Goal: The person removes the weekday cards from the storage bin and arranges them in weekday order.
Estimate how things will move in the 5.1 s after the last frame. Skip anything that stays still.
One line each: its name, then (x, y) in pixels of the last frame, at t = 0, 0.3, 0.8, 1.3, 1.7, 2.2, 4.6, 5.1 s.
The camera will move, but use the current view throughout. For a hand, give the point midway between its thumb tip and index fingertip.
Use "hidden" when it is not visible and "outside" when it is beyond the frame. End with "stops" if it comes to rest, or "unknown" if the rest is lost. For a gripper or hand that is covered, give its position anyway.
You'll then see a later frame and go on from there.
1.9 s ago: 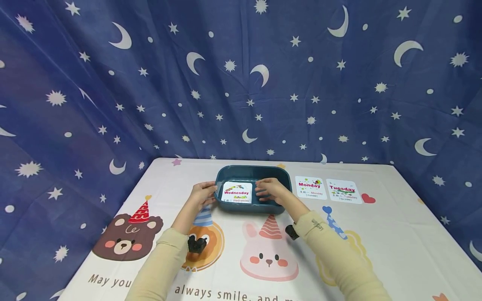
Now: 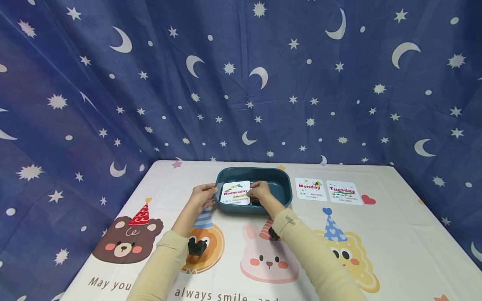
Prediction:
white Wednesday card: (236, 193) (238, 193) (237, 192) (241, 187) (252, 183) (279, 178) hidden (379, 195)
right hand: (247, 191) (250, 191) (249, 190) (252, 185) (263, 178) (291, 173) unknown

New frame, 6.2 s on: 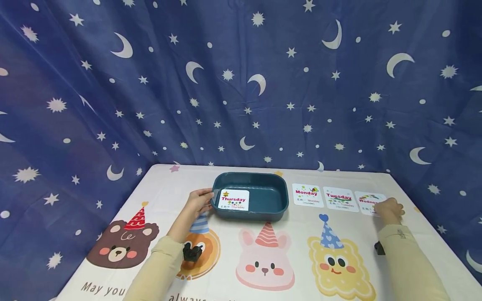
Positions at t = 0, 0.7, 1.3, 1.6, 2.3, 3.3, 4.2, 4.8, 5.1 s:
right hand: (385, 207) (372, 191) (340, 183) (321, 181) (282, 179) (253, 189) (248, 194) (245, 193) (243, 195)

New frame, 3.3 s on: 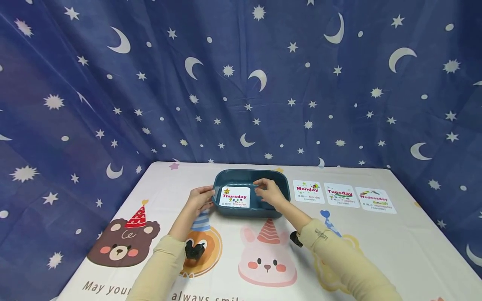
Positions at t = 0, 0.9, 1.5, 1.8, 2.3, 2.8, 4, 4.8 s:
white Thursday card: (235, 197) (235, 197) (234, 194) (234, 195) (237, 195) (242, 192) (253, 190) (272, 203)
right hand: (254, 187) (249, 191) (246, 190) (244, 193) (250, 192) (254, 190) (268, 182) (286, 193)

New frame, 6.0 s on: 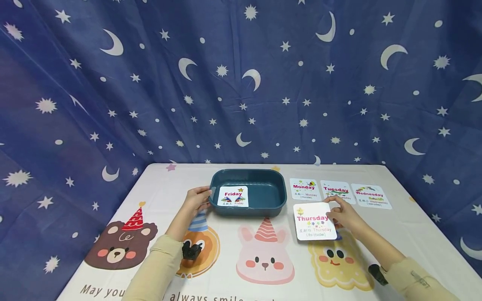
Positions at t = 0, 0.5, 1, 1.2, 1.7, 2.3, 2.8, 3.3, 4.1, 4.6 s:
right hand: (324, 209) (320, 208) (319, 211) (319, 212) (319, 211) (325, 203) (308, 191) (285, 184) (259, 183) (250, 188)

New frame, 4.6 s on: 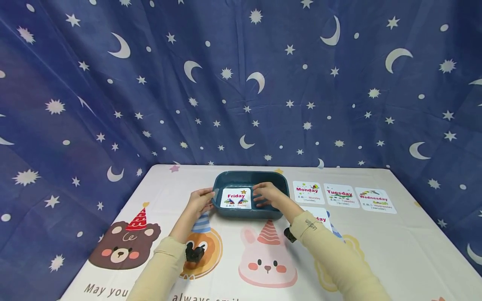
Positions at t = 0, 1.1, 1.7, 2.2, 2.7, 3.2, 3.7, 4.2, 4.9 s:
white Friday card: (236, 198) (233, 198) (233, 196) (235, 197) (236, 196) (239, 196) (240, 194) (243, 191) (246, 192)

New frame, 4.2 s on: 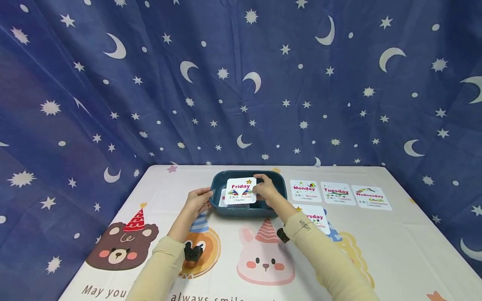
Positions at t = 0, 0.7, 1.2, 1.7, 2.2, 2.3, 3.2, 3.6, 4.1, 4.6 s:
white Friday card: (240, 191) (244, 191) (256, 197) (270, 207) (287, 219) (291, 222) (329, 224) (343, 223) (350, 220) (347, 218)
right hand: (252, 183) (257, 183) (268, 187) (282, 196) (297, 206) (301, 208) (338, 214) (353, 213) (362, 212) (358, 210)

